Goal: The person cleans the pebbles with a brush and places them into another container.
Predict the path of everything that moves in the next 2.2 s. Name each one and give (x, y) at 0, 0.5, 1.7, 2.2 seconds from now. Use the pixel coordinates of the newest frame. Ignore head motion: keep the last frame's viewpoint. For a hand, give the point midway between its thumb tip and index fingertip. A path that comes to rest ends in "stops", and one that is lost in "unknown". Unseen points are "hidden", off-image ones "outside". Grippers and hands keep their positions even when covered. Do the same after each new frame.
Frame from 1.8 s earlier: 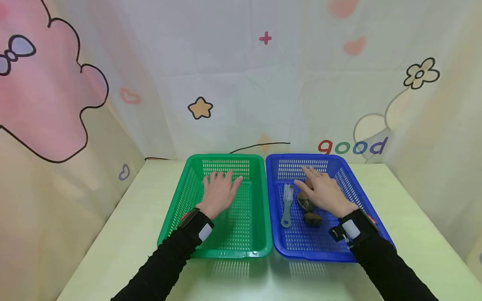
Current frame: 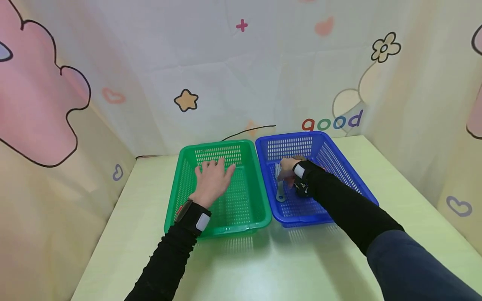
gray-blue scrub brush: (279, 183) hidden (309, 148) (325, 140)
left hand: (233, 162) (234, 162) (274, 161) (297, 173)

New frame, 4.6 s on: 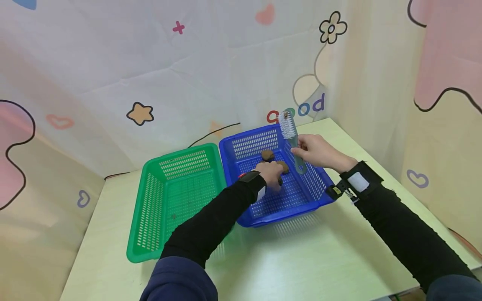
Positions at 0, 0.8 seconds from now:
small dark striped muddy pebble: (279, 181) (266, 167)
left hand: (279, 181) (268, 170)

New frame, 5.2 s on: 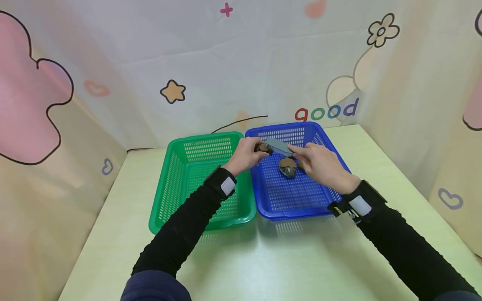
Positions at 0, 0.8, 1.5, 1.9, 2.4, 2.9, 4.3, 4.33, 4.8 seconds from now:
gray-blue scrub brush: (290, 151) (288, 151) (285, 154) (285, 154) (289, 153) (281, 154) (288, 155) (286, 155) (281, 156)

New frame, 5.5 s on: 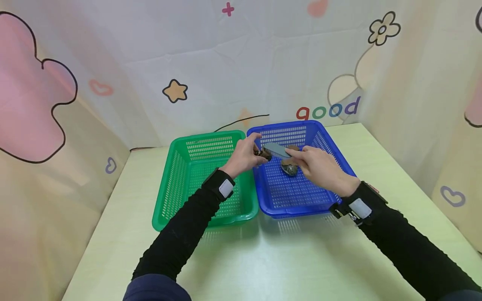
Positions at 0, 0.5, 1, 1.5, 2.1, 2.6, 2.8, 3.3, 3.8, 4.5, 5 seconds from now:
gray-blue scrub brush: (286, 154) (285, 154) (300, 155) (299, 155) (298, 154) (295, 152) stops
small dark striped muddy pebble: (264, 155) (263, 152) (258, 148) (249, 142) (239, 140) (229, 143) (227, 145) (226, 148) (227, 153) (231, 158) (234, 163)
left hand: (267, 148) (267, 149) (264, 150) (256, 144) (248, 144) (237, 145) (235, 146) (234, 150) (234, 155) (236, 161) (237, 165)
right hand: (289, 156) (289, 156) (302, 156) (302, 156) (300, 156) (298, 155) stops

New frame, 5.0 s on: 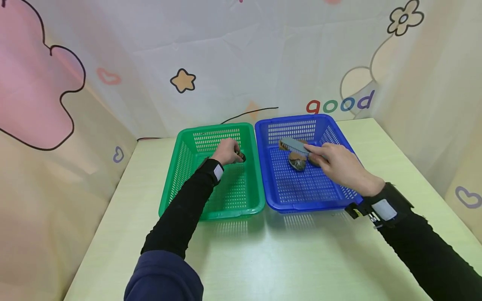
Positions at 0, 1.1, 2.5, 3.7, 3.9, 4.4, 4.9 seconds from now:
small dark striped muddy pebble: (241, 157) (241, 165) (239, 165) hidden hidden (240, 168) (240, 168)
small brown clump of mud: (283, 145) (282, 147) (282, 147) (278, 142) (281, 145) (280, 152) (279, 160)
left hand: (244, 159) (243, 165) (242, 165) (287, 142) (286, 145) (285, 150) (290, 156)

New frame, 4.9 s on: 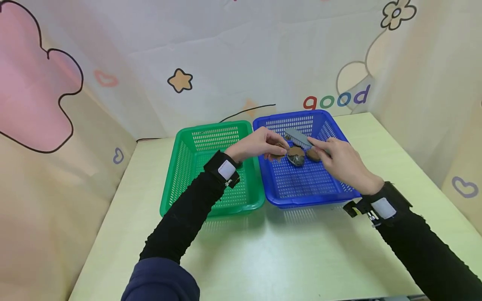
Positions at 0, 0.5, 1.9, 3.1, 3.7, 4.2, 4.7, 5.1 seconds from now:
gray-blue scrub brush: (308, 142) (319, 136) (338, 136) (338, 135) (339, 137) (340, 139) (342, 142) (342, 143)
large gray muddy pebble: (296, 156) (296, 156) (296, 156) (296, 156) hidden hidden hidden (304, 149)
small brown clump of mud: (277, 156) hidden (313, 178) (297, 173) stops
left hand: (288, 152) (294, 154) (316, 179) (306, 151) (300, 155) (300, 157) (299, 148) (302, 138)
right hand: (311, 145) (320, 140) (338, 141) (341, 139) (342, 141) (342, 143) stops

